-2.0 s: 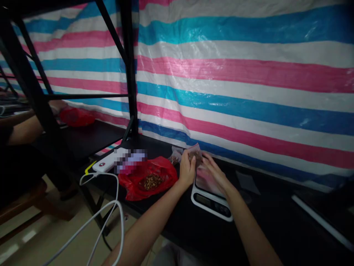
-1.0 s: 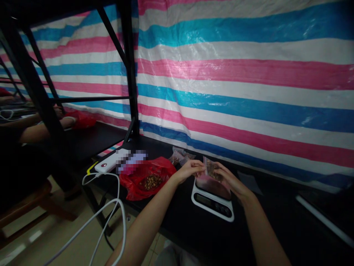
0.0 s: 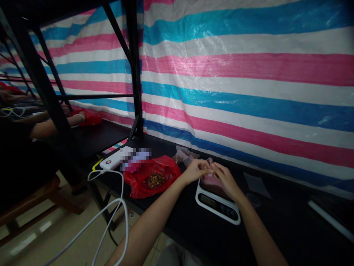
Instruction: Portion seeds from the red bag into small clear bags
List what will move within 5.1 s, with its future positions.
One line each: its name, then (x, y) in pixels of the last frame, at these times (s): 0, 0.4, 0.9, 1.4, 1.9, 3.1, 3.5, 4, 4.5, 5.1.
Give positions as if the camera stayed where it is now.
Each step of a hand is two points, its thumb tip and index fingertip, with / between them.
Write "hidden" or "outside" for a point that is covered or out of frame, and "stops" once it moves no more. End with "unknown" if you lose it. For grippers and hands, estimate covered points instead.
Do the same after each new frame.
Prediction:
small clear zip bag: (210, 166) (213, 165) (211, 164) (207, 165) (209, 162) (156, 173) (154, 173) (154, 173) (154, 174) (156, 170)
left hand: (216, 172)/(211, 172) (213, 165)/(212, 169) (211, 165)/(211, 170) (207, 159)/(204, 163) (207, 162)/(207, 161) (150, 174)/(151, 165) (151, 169)/(151, 166) (149, 164)/(151, 165) (147, 164)/(151, 164) (151, 171)/(152, 168)
right hand: (211, 165)/(210, 172) (212, 163)/(214, 171) (211, 163)/(212, 171) (211, 164)/(210, 173) (214, 163)/(212, 168) (161, 165)/(155, 161) (160, 163)/(155, 162) (160, 163)/(157, 159) (162, 161)/(160, 162) (163, 157)/(162, 158)

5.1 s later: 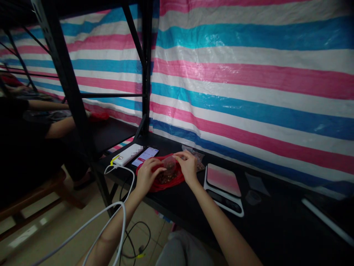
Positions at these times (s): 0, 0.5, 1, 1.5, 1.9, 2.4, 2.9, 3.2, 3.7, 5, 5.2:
small clear zip bag: (169, 166) (170, 166) (171, 163) (172, 164) (172, 165) (170, 162) (171, 160) (176, 159) (174, 161) (215, 153) (214, 155)
left hand: (164, 167)/(164, 164) (165, 166)/(164, 164) (165, 168)/(164, 166) (166, 167)/(165, 166) (165, 167)/(165, 167) (163, 165)/(163, 165) (167, 166)/(165, 164) (171, 165)/(168, 163) (166, 164)/(165, 164) (213, 156)/(210, 154) (211, 155)/(208, 156)
right hand: (175, 154)/(174, 156) (176, 156)/(176, 156) (175, 162)/(176, 157) (175, 164)/(174, 162) (177, 162)/(175, 160) (174, 165)/(174, 163) (176, 163)/(177, 163) (176, 166)/(176, 165) (175, 165)/(174, 165) (225, 157)/(220, 156) (225, 160)/(219, 159)

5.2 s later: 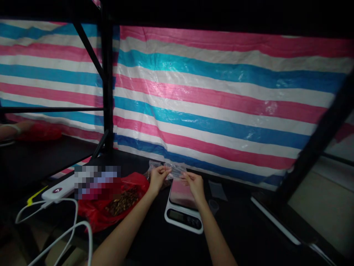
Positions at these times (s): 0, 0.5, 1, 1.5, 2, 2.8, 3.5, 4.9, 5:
small clear zip bag: (176, 170) (181, 179) (180, 188) (180, 191) (177, 187) (174, 186) (178, 189) stops
left hand: (173, 170)/(172, 171) (175, 173)/(173, 177) (176, 175)/(175, 177) (179, 177)/(177, 178) (174, 172)/(172, 176) (171, 173)/(171, 175) (175, 175)/(173, 177) stops

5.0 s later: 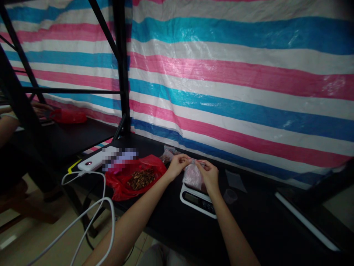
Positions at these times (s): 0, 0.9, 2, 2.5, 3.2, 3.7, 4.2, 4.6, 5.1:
small clear zip bag: (192, 175) (193, 174) (194, 175) (192, 176) (190, 176) (191, 172) (192, 167) (237, 169) (235, 177)
left hand: (193, 160)/(191, 161) (193, 160)/(191, 162) (193, 162)/(193, 162) (193, 163)/(191, 166) (193, 162)/(191, 164) (188, 158)/(189, 161) (186, 155)/(187, 156) (180, 160)/(180, 155) (182, 163)/(179, 161)

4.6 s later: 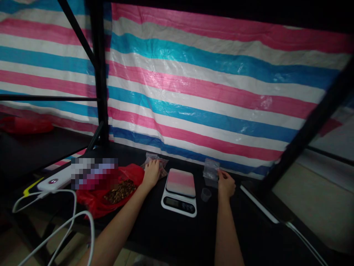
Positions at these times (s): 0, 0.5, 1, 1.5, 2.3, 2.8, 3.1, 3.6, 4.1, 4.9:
small clear zip bag: (211, 169) (210, 177) stops
small clear zip bag: (157, 163) (157, 163) (156, 163) (153, 163) (178, 165) (171, 164) (173, 170) (176, 173) (169, 172) (166, 167)
left hand: (162, 167)/(162, 161) (164, 169)/(161, 167) (165, 173)/(161, 164) (164, 173)/(159, 165) (171, 164)/(172, 164) (171, 163)/(168, 166) (173, 169)/(171, 173) (174, 171)/(176, 173) (172, 170)/(171, 173) (166, 162)/(171, 163)
right hand: (218, 170)/(219, 171) (218, 178)/(218, 178) (220, 176)/(221, 175) (193, 166)/(189, 162) (183, 165)/(183, 160) (183, 164)/(183, 159) (174, 169)/(172, 166) (177, 168)/(175, 172) (174, 169)/(173, 173) (182, 165)/(182, 160)

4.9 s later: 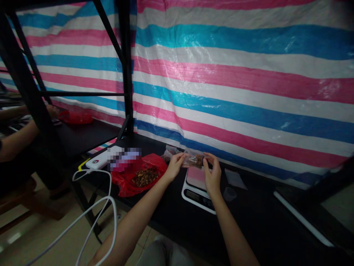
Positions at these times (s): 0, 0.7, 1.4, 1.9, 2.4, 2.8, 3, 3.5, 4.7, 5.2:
small clear zip bag: (194, 159) (146, 160) (142, 167) (143, 169) (146, 165) (145, 164) (145, 164) (145, 162) (143, 163) (144, 160)
left hand: (187, 155)/(191, 157) (136, 161)/(139, 161) (141, 164)/(143, 161) (140, 159)/(141, 158) (143, 158)/(144, 158) (143, 159)/(143, 158) (141, 158)/(142, 157) (139, 156)/(141, 156) (138, 165)/(137, 165) (137, 164)/(137, 163)
right hand: (204, 160)/(204, 155) (153, 157)/(152, 155) (150, 160)/(147, 159) (149, 165)/(148, 164) (149, 167)/(147, 167) (149, 166)/(147, 166) (152, 164)/(150, 163) stops

